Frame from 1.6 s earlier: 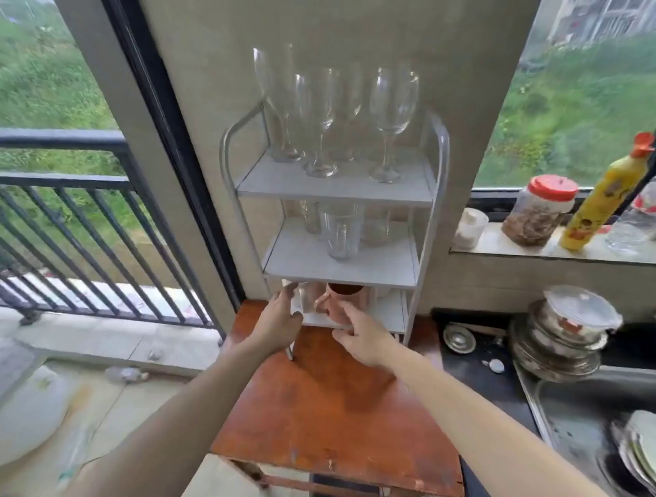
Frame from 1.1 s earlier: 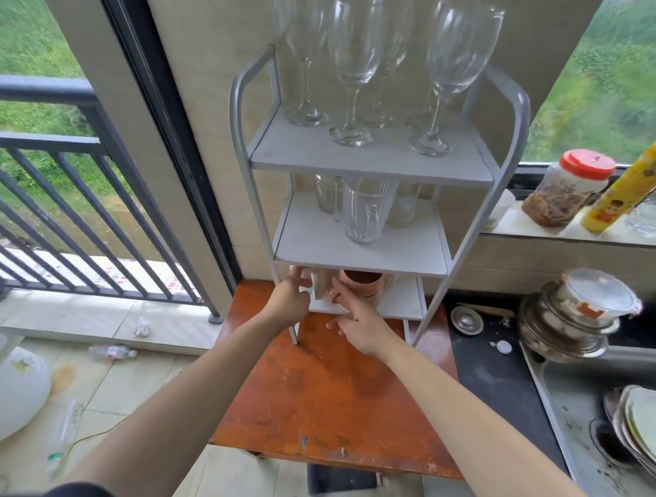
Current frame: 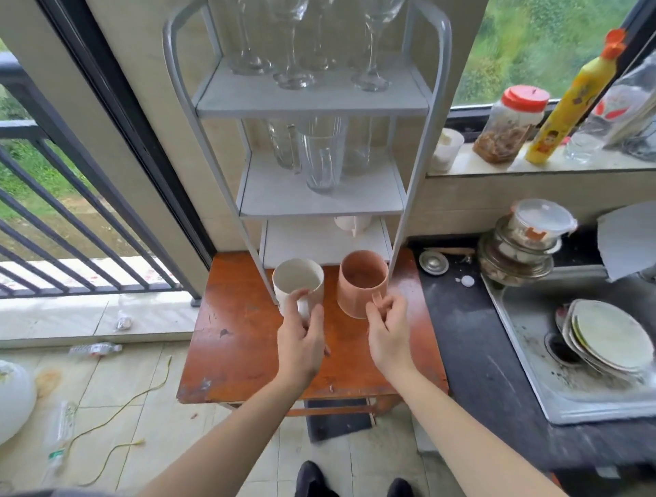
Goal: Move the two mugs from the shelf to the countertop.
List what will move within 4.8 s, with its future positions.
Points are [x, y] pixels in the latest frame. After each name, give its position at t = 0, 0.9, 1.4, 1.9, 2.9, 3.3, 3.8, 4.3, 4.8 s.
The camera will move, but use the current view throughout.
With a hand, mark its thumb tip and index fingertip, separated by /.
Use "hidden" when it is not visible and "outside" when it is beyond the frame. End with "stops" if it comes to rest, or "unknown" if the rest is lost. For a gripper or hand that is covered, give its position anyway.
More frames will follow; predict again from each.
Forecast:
white ceramic mug: [298, 285] outside hidden hidden hidden hidden hidden hidden hidden
pink ceramic mug: [362, 282] outside hidden hidden hidden hidden hidden hidden hidden
left hand: [318, 307]/[312, 291] outside unknown
right hand: [372, 306]/[378, 311] outside unknown

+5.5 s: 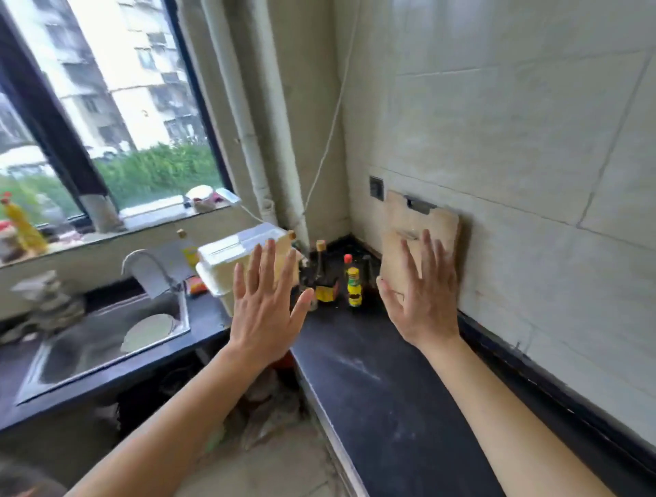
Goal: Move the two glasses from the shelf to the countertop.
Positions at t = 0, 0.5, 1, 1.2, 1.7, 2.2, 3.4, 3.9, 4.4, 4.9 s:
left hand: [308, 293]/[290, 254] outside outside outside outside outside outside outside outside outside
right hand: [383, 279]/[403, 241] outside/[3, 262] outside outside outside outside outside outside outside outside

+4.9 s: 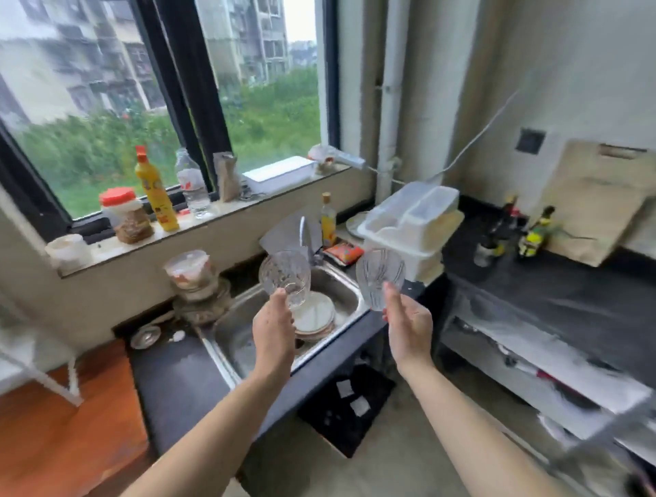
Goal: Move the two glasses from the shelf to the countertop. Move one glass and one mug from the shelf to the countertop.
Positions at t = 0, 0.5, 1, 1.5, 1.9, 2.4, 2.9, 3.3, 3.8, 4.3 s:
grid-patterned glass mug: [286, 277] [602, 268] outside outside outside outside outside outside outside outside
ribbed glass mug: [380, 277] outside outside outside outside outside outside stops
left hand: [279, 290]/[288, 311] [590, 276]/[590, 298] outside outside outside outside outside outside outside outside
right hand: [387, 282]/[395, 322] outside outside outside outside outside outside outside outside outside

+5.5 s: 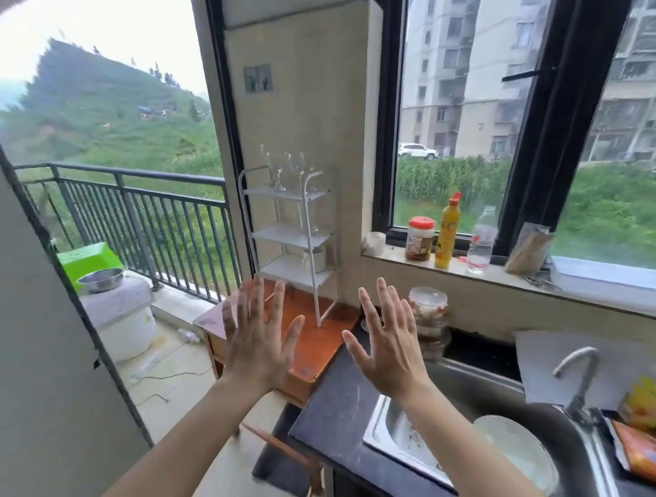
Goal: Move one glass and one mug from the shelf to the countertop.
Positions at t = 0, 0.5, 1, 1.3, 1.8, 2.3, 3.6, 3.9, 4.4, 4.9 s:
plain clear glass mug: hidden [305, 221] [305, 221] [305, 221] [305, 221] [303, 220] [297, 288] [351, 321] outside hidden
wide cream printed mug: [315, 259] [315, 259] [315, 259] [315, 259] [305, 267] [305, 268] [340, 313] [407, 367] hidden hidden
left hand: [298, 317]/[277, 279] [258, 238]/[244, 221] [266, 236]/[265, 224] [269, 246]/[276, 236] [272, 229]/[276, 234] [297, 212]/[288, 215] [293, 294]/[284, 304] [347, 329]/[335, 344] outside unknown
right hand: [347, 333]/[364, 290] [286, 246]/[298, 224] [287, 258]/[295, 253] [286, 262]/[300, 256] [298, 263]/[314, 262] [295, 268]/[302, 271] [330, 330]/[321, 332] [399, 391]/[378, 397] unknown

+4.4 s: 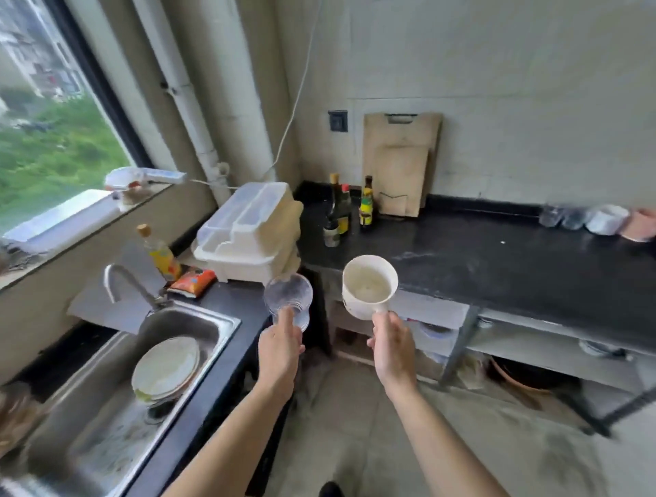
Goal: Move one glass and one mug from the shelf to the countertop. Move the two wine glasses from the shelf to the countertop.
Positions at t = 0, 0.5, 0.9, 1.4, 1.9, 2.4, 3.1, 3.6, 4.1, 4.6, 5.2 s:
plain clear glass mug: [288, 300] [536, 214] [651, 219] [648, 199] [644, 206] [654, 209] outside outside hidden hidden hidden
wide cream printed mug: [369, 286] [623, 228] outside outside outside outside outside outside hidden hidden hidden
left hand: [291, 309]/[293, 337] [532, 226]/[525, 249] [637, 231]/[636, 249] [628, 211]/[637, 230] [626, 220]/[633, 232] [634, 224]/[637, 235] [633, 214]/[619, 233] [578, 152]/[551, 147] [468, 206]/[431, 202] [226, 457]/outside unknown
right hand: [379, 314]/[377, 334] [620, 264]/[612, 276] outside outside outside outside outside [621, 160]/[620, 155] [490, 190]/[470, 178] [271, 321]/[236, 276] outside

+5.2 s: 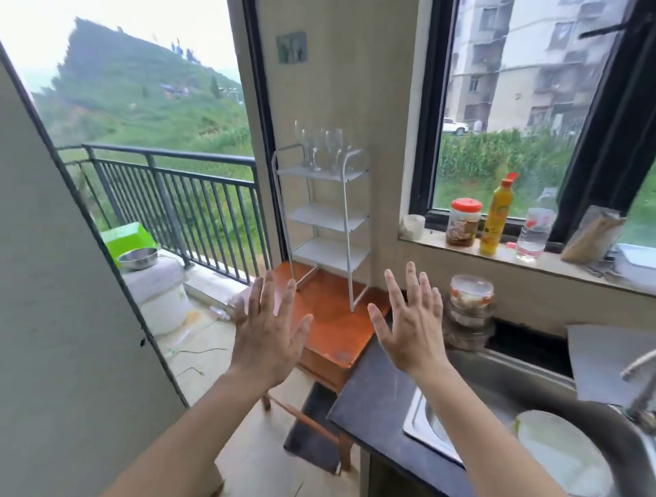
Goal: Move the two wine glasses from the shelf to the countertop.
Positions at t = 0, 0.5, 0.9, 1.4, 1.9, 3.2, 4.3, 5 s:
clear wine glass: [313, 147] [313, 147] [313, 147] [313, 147] [304, 146] [379, 232] hidden hidden
clear wine glass: [334, 148] [334, 148] [334, 148] [334, 148] [331, 146] [432, 266] hidden hidden
left hand: [306, 313]/[289, 277] [297, 198]/[284, 177] [302, 152]/[291, 135] [316, 142]/[309, 129] [304, 133]/[295, 131] [373, 220]/[383, 211] unknown
right hand: [373, 306]/[391, 272] [334, 194]/[349, 169] [332, 144]/[351, 124] [322, 140]/[334, 127] [317, 141]/[334, 124] [404, 258]/[434, 241] unknown

